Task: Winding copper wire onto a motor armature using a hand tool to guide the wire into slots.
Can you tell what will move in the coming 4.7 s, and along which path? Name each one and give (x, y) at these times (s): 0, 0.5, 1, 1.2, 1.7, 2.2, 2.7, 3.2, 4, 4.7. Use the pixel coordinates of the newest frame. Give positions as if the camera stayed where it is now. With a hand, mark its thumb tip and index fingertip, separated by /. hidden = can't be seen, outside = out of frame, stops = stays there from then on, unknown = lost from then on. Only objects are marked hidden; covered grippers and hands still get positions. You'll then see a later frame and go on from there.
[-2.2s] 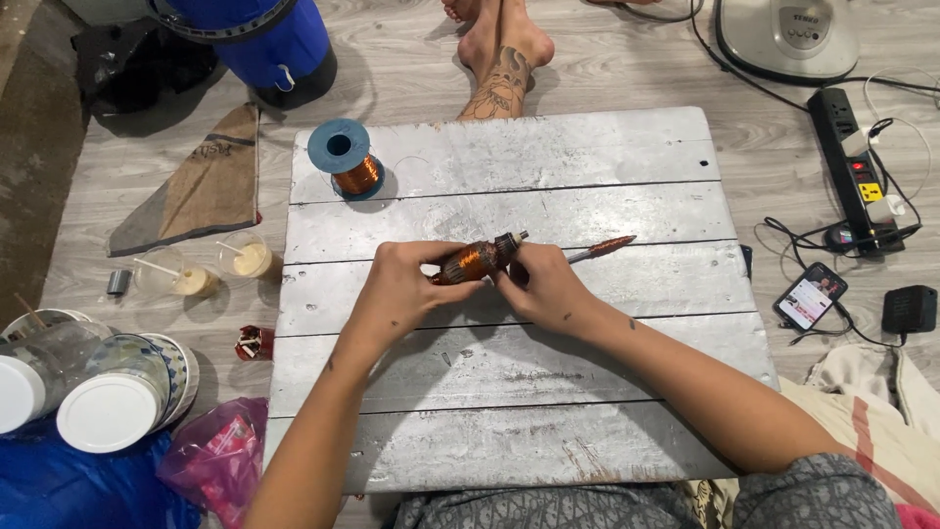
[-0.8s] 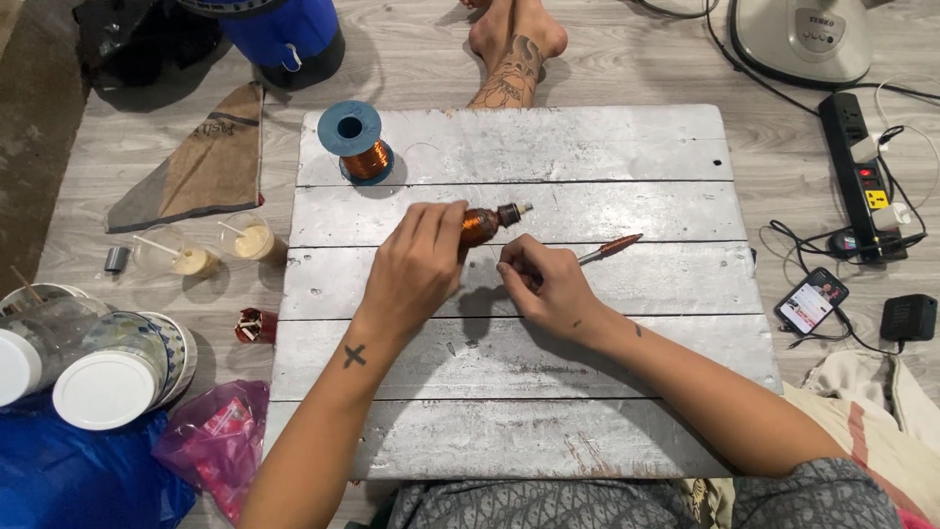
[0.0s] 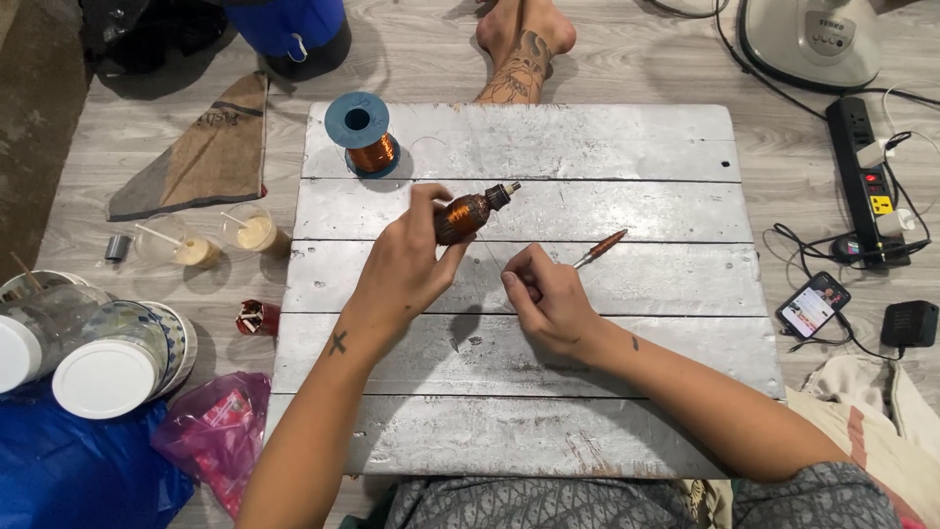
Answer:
copper-wound motor armature: (461, 217) (477, 266) (492, 286) (477, 262) (467, 243) (443, 218) (307, 161) (275, 160) (428, 215) (471, 246)
pen-like tool wrapped in copper wire: (582, 262) (585, 246) (584, 211) (578, 208) (569, 216) (550, 215) (593, 185) (641, 182) (644, 194) (644, 194)
left hand: (464, 237)/(448, 196) (477, 288)/(466, 246) (488, 306)/(483, 274) (476, 283)/(475, 236) (493, 261)/(483, 238) (471, 224)/(462, 201) (319, 147)/(325, 161) (279, 139)/(291, 162) (461, 221)/(448, 197) (496, 271)/(493, 234)
right hand: (507, 275)/(504, 278) (511, 269)/(512, 270) (517, 262)/(524, 260) (501, 274)/(507, 265) (498, 277)/(504, 280) (538, 228)/(527, 216) (581, 192)/(561, 178) (628, 175)/(622, 153) (516, 232)/(512, 189) (514, 259)/(511, 262)

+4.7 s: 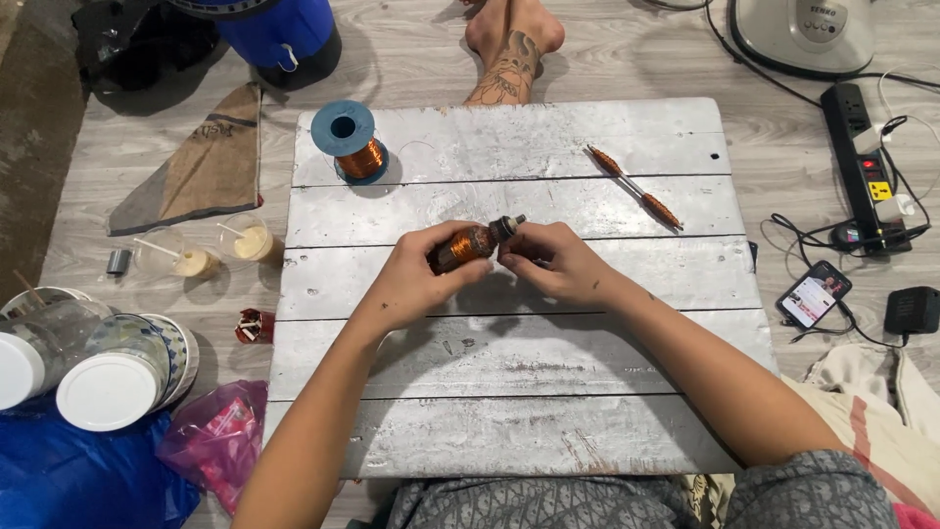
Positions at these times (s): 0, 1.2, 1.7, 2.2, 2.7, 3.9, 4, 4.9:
copper-wound motor armature: (461, 247) (471, 245) (500, 300) (486, 256) (473, 238) (492, 265) (492, 265) (485, 242)
pen-like tool wrapped in copper wire: (633, 187) (633, 187) (628, 196) (628, 211) (611, 220) (589, 228) (588, 227) (549, 224)
left hand: (486, 271)/(483, 234) (467, 252)/(457, 231) (502, 317)/(499, 292) (490, 274)/(476, 247) (482, 233)/(491, 240) (496, 276)/(501, 241) (497, 275)/(501, 241) (494, 267)/(483, 216)
right hand: (505, 258)/(503, 261) (502, 268)/(498, 261) (509, 262)/(512, 256) (508, 263)/(506, 256) (508, 260)/(510, 259) (515, 252)/(516, 248) (516, 252)/(515, 247) (504, 278)/(502, 281)

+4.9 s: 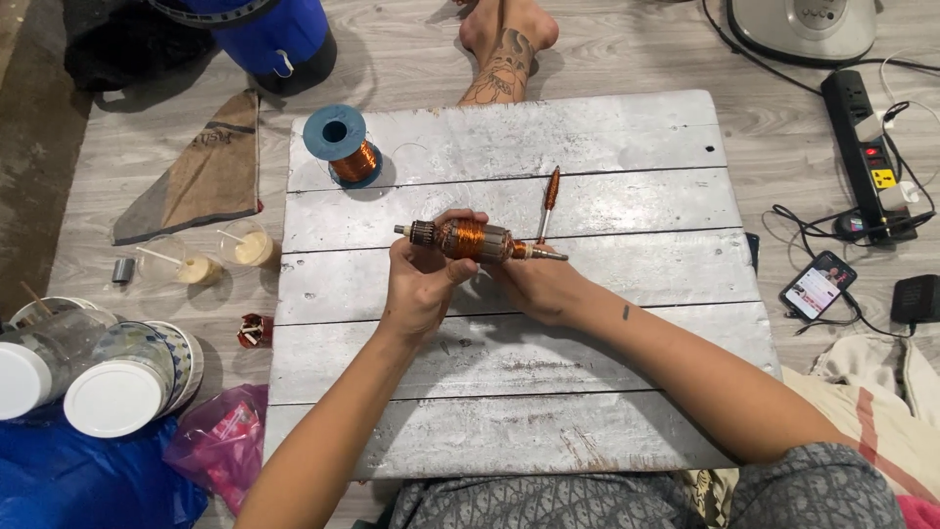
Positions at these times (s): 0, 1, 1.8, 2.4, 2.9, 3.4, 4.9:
copper-wound motor armature: (479, 241) (471, 258) (446, 264) (245, 171) (107, 180) (120, 177) (489, 260)
pen-like tool wrapped in copper wire: (545, 220) (618, 260) (589, 251) (578, 222) (627, 182) (653, 190) hidden
left hand: (487, 266)/(476, 215) (480, 283)/(482, 247) (434, 298)/(449, 237) (214, 188)/(225, 154) (93, 211)/(107, 168) (105, 206)/(121, 165) (500, 285)/(496, 236)
right hand: (502, 276)/(500, 279) (530, 250)/(513, 244) (503, 253)/(502, 247) (538, 237)/(532, 210) (604, 173)/(593, 156) (633, 175)/(639, 178) (557, 183)/(541, 196)

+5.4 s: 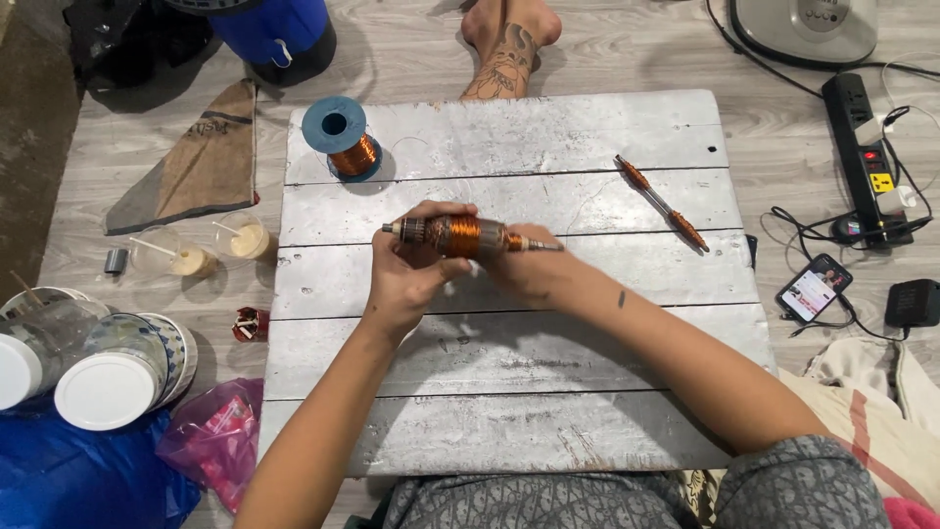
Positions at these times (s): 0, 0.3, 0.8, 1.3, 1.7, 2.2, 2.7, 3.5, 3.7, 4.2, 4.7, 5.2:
copper-wound motor armature: (472, 237) (450, 208) (484, 260) (458, 214) (485, 256) (460, 218) (487, 239) (495, 256) (487, 238) (478, 240) (463, 215) (497, 251)
pen-like tool wrapped in copper wire: (661, 203) (661, 203) (661, 203) (625, 230) (613, 219) (560, 211) (544, 207) (501, 218) (488, 216) (497, 274) (511, 321) (588, 372)
left hand: (483, 273)/(468, 215) (469, 237)/(452, 189) (489, 291)/(487, 232) (474, 240)/(457, 194) (491, 288)/(490, 229) (479, 249)/(466, 203) (494, 265)/(487, 209) (506, 285)/(504, 228) (495, 271)/(488, 213) (491, 269)/(485, 217) (484, 245)/(464, 194) (510, 283)/(504, 224)
right hand: (463, 242)/(481, 260) (493, 274)/(483, 285) (509, 216)/(496, 232) (516, 247)/(497, 248) (510, 209)/(498, 222) (510, 257)/(495, 267) (502, 243)/(493, 258) (513, 218)/(498, 227) (496, 289)/(469, 286) (543, 210)/(528, 218) (485, 288)/(466, 287) (522, 186)/(510, 196)

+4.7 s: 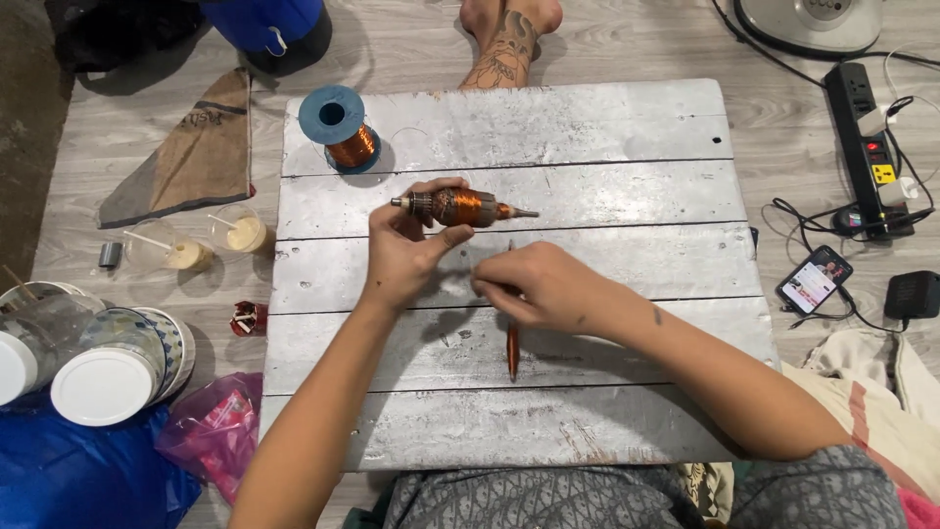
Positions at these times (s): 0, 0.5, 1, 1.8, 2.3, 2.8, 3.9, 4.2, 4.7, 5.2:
copper-wound motor armature: (463, 207) (498, 245) (456, 209) (452, 206) (464, 211) (483, 241) (457, 215) (489, 245) (460, 201) (452, 183)
pen-like tool wrapped in copper wire: (513, 316) (590, 367) (573, 368) (599, 342) (585, 278) (579, 277) (516, 265) (512, 313) (506, 380) (570, 390)
left hand: (484, 238)/(464, 186) (511, 277)/(505, 217) (472, 240)/(457, 189) (470, 235)/(457, 189) (481, 246)/(465, 202) (492, 276)/(489, 220) (473, 249)/(465, 201) (501, 276)/(496, 220) (480, 231)/(469, 185) (478, 209)/(458, 159)
right hand: (486, 282)/(466, 280) (524, 178)/(511, 188) (532, 251)/(517, 264) (537, 239)/(510, 238) (458, 279)/(457, 290) (504, 186)/(493, 200) (508, 317)/(492, 334) (507, 203)/(496, 216) (551, 217)/(525, 225) (437, 274)/(448, 296)

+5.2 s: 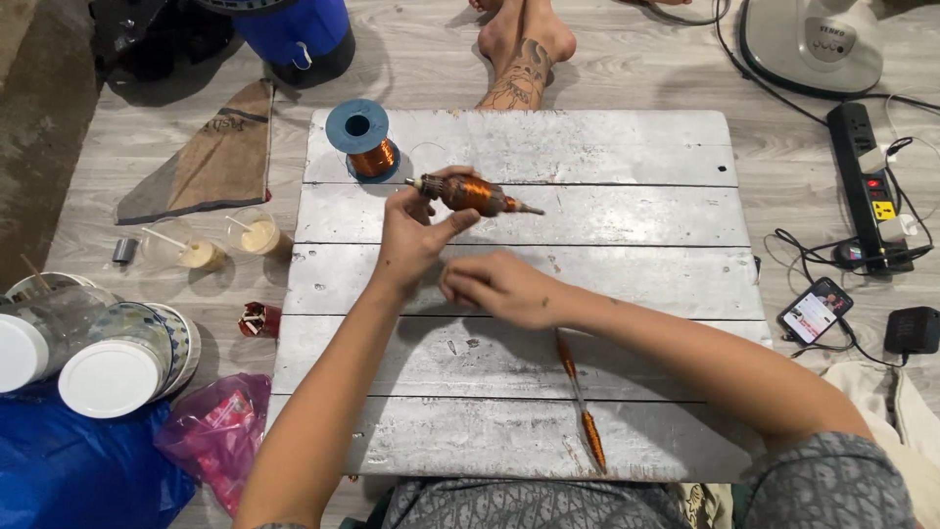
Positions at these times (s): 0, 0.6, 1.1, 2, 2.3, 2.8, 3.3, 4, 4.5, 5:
copper-wound motor armature: (472, 195) (477, 213) (469, 218) (484, 225) (492, 234) (481, 221) (472, 219) (479, 224) (492, 231) (494, 236)
pen-like tool wrapped in copper wire: (579, 397) (594, 306) (558, 319) (508, 243) (523, 236) (526, 263) (544, 260) (491, 295) (520, 261) (489, 277)
left hand: (495, 220)/(479, 173) (488, 237)/(482, 190) (482, 241)/(472, 199) (501, 251)/(493, 208) (508, 261)/(502, 222) (490, 237)/(485, 193) (486, 246)/(480, 199) (494, 253)/(488, 204) (498, 262)/(496, 207) (504, 267)/(501, 217)
right hand: (452, 281)/(461, 303) (499, 158)/(485, 170) (535, 185)/(520, 197) (545, 153)/(530, 167) (483, 261)/(465, 251) (469, 255)/(487, 282) (558, 195)/(543, 202) (533, 274)/(515, 283) (498, 265)/(498, 283) (553, 200)/(539, 212)

